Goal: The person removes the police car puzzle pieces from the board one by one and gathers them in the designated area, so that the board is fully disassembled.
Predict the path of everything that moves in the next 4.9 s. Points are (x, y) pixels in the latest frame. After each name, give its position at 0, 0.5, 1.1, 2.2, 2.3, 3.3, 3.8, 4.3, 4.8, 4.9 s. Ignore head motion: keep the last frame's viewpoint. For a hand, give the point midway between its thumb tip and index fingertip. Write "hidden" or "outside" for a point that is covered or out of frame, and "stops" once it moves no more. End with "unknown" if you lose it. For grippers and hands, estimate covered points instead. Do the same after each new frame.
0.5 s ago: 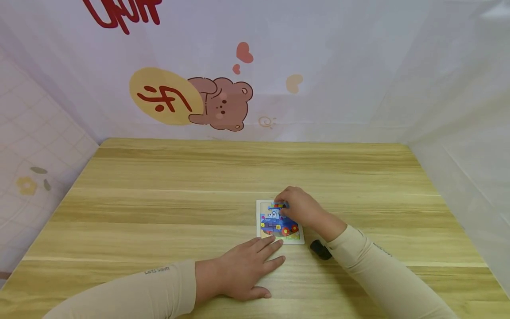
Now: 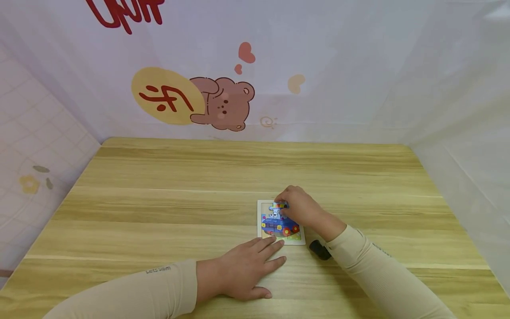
puzzle piece with police light bar: (278, 206) (278, 206) (277, 206) (296, 194) (299, 194) (328, 199) (331, 205) stops
right hand: (279, 210) (279, 209) (279, 210) (297, 194) (300, 194) (329, 198) (333, 206) stops

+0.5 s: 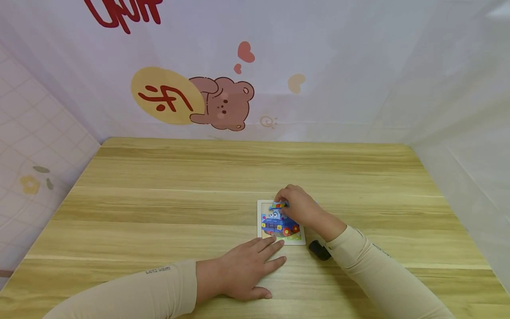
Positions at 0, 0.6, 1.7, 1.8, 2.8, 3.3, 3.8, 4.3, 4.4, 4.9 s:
puzzle piece with police light bar: (278, 206) (277, 207) (296, 194) (299, 194) (328, 199) (331, 205) stops
right hand: (279, 209) (279, 210) (297, 194) (300, 194) (329, 199) (333, 206) stops

